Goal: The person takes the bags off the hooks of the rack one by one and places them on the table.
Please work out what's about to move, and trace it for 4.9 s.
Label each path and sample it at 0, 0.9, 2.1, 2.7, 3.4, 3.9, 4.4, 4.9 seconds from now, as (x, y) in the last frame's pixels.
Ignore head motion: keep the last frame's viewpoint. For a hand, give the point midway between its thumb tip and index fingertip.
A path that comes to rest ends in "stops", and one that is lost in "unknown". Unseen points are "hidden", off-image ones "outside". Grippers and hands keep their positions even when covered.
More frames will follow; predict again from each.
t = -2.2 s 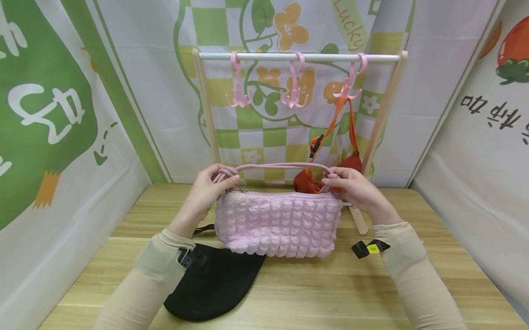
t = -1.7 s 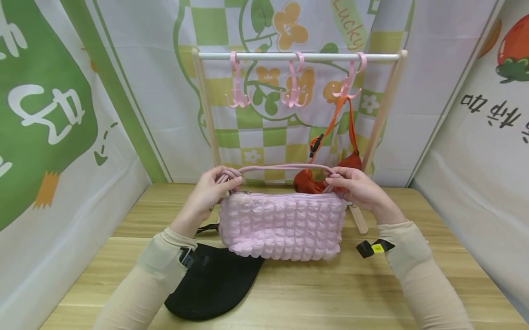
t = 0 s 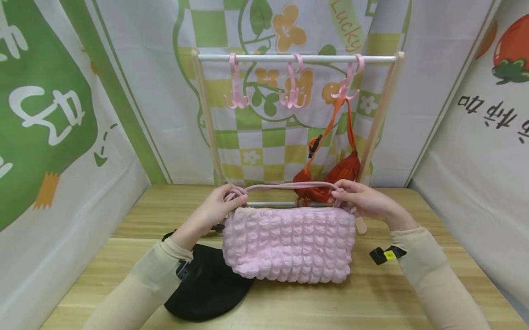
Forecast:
pink puffy handbag: (289, 243) (289, 255) (290, 257) (290, 259) (291, 262) stops
left hand: (241, 195) (239, 208) (239, 206) (239, 207) (240, 211) (239, 213) (241, 217) (240, 218)
right hand: (323, 194) (322, 205) (316, 209) (317, 212) (318, 214) stops

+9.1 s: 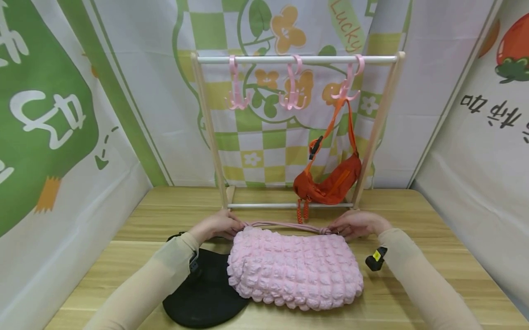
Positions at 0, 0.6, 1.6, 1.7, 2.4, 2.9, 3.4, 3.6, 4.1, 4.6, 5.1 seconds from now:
left hand: (238, 226) (237, 226) (224, 211) (223, 208) (221, 189) (222, 180) (227, 170) (229, 167) (233, 158) (236, 152) (239, 147)
right hand: (321, 226) (322, 224) (335, 208) (336, 206) (341, 195) (342, 188) (343, 181) (343, 177) (345, 167) (348, 159) (348, 155)

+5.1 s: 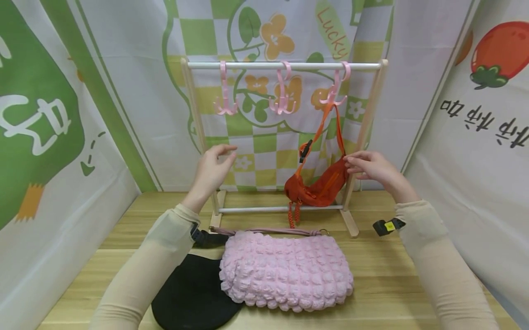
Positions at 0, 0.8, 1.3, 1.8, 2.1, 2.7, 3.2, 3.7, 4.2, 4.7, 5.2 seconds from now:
left hand: (230, 151) (238, 141) (243, 135) (251, 132) (258, 132) (267, 134) (272, 135) (278, 135) (284, 135) (289, 132) (293, 130)
right hand: (337, 157) (339, 149) (343, 139) (347, 123) (349, 115) (348, 101) (347, 93) (345, 85) (343, 79) (338, 74) (337, 74)

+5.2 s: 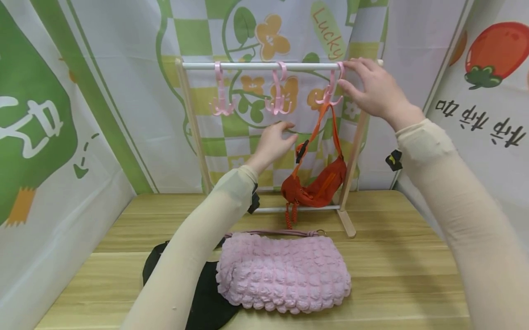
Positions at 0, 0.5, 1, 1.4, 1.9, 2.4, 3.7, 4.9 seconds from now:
left hand: (289, 131) (298, 130) (304, 133) (303, 139) (301, 141) (300, 141) (302, 142) (306, 132)

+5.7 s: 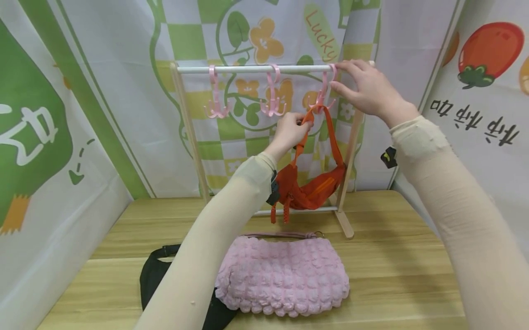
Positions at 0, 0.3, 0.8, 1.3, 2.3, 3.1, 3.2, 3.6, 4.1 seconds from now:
orange waist bag: (310, 191) (310, 192) (308, 189) (308, 191) (308, 193) (307, 198) (307, 199) (305, 201) (305, 203)
left hand: (304, 124) (305, 121) (304, 115) (307, 112) (308, 116) (307, 117) (306, 117) (305, 119) (304, 122)

